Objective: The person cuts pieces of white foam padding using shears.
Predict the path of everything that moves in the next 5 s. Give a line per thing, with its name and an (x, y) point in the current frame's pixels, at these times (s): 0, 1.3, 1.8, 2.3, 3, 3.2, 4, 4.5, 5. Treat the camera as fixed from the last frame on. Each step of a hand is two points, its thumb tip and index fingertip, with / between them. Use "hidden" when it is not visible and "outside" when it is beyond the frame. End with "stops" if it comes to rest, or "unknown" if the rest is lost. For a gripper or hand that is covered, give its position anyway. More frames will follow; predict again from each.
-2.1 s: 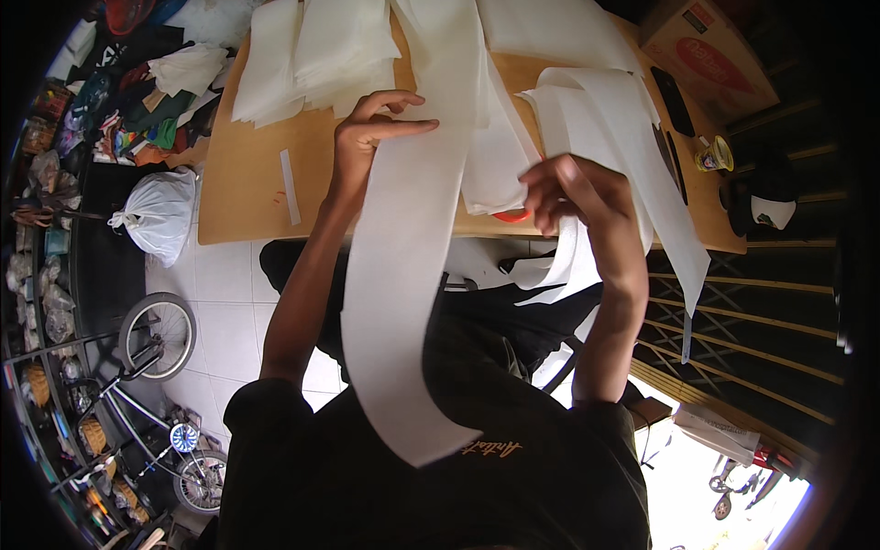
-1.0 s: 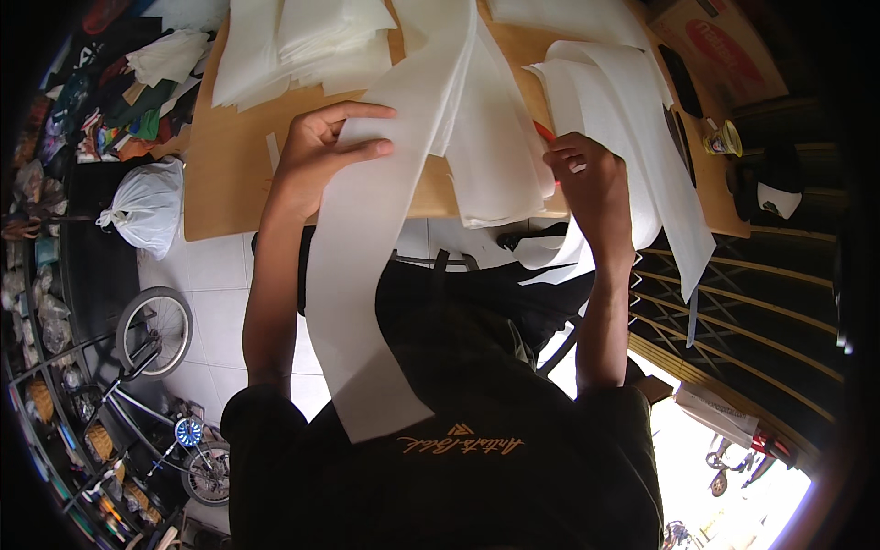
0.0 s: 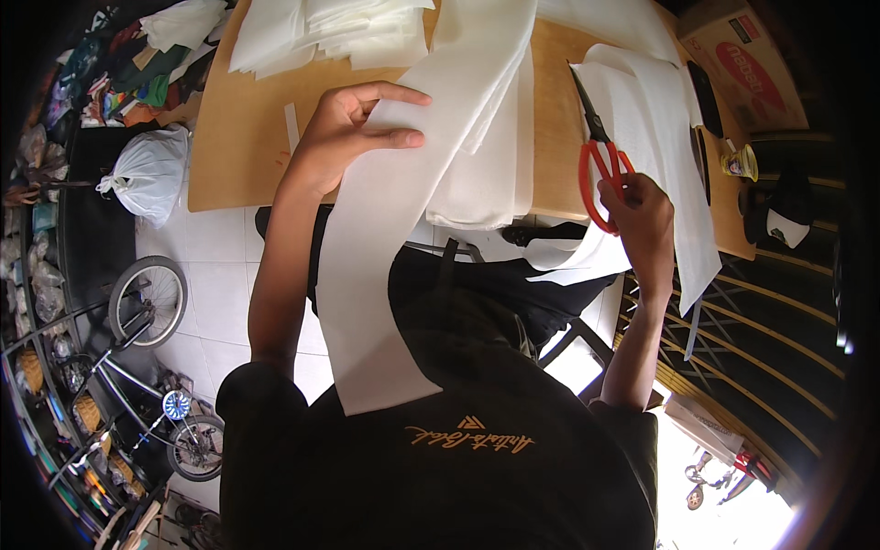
red-handled shears: (600, 148) (560, 230) (552, 216) (553, 213) (537, 215) (535, 210) (541, 211) (540, 208) (526, 193)
long white foam strip: (378, 206) (385, 228) (387, 227) (386, 224) (385, 227) stops
left hand: (421, 145)/(424, 106) (442, 150)/(448, 106) (448, 156)/(454, 107) (452, 157)/(457, 108) (455, 164)/(462, 107) stops
right hand: (607, 186)/(619, 184) (570, 304)/(592, 285) (585, 255)/(608, 270) (565, 241)/(610, 263) (587, 278)/(594, 269) (566, 271)/(595, 267) (566, 274)/(599, 267) (575, 274)/(583, 262) (553, 241)/(566, 239)

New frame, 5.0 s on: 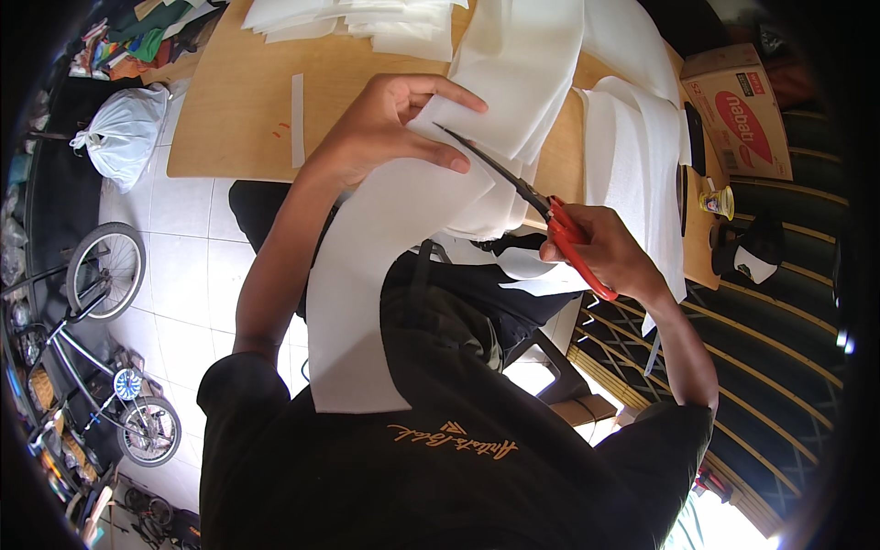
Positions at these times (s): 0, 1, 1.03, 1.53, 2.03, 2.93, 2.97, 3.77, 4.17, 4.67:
red-handled shears: (540, 206) (542, 218) (542, 218) (542, 223) (543, 220) (548, 210) (548, 210) (552, 210) (553, 222) (546, 218)
long white foam strip: (378, 223) (379, 224) (379, 224) (377, 226) (376, 224) (373, 230) (373, 230) (367, 239) (361, 248) (361, 250)
left hand: (464, 171)/(481, 114) (463, 172)/(480, 112) (462, 172)/(480, 112) (461, 178)/(480, 120) (462, 173)/(484, 107) (469, 181)/(491, 115) (469, 181)/(491, 115) (471, 191)/(499, 119) (467, 199)/(498, 121) (471, 207)/(508, 129)
right hand: (543, 252)/(554, 252) (539, 256)/(551, 252) (539, 257)/(551, 252) (549, 268)/(553, 255) (553, 276)/(542, 247) (553, 272)/(552, 250) (553, 271)/(553, 251) (553, 242)/(559, 251) (555, 262)/(557, 258) (550, 259)/(560, 262)

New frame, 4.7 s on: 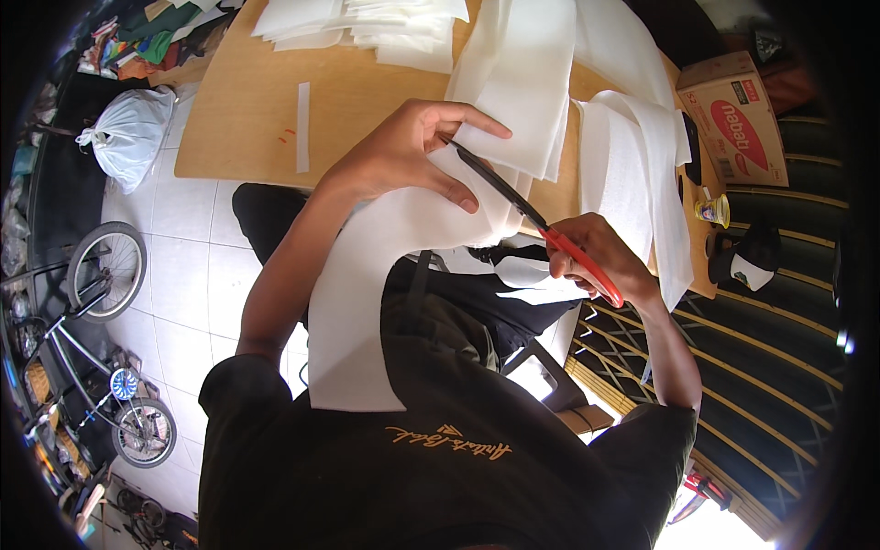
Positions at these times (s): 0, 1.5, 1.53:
red-handled shears: (542, 227) (511, 53) (517, 56)
short white foam piece: (517, 85) (507, 111) (507, 117)
left hand: (469, 214)/(505, 140) (455, 233)/(489, 158) (454, 232)/(486, 155)
right hand: (545, 266)/(556, 270) (503, 63)/(531, 82) (508, 64)/(536, 83)

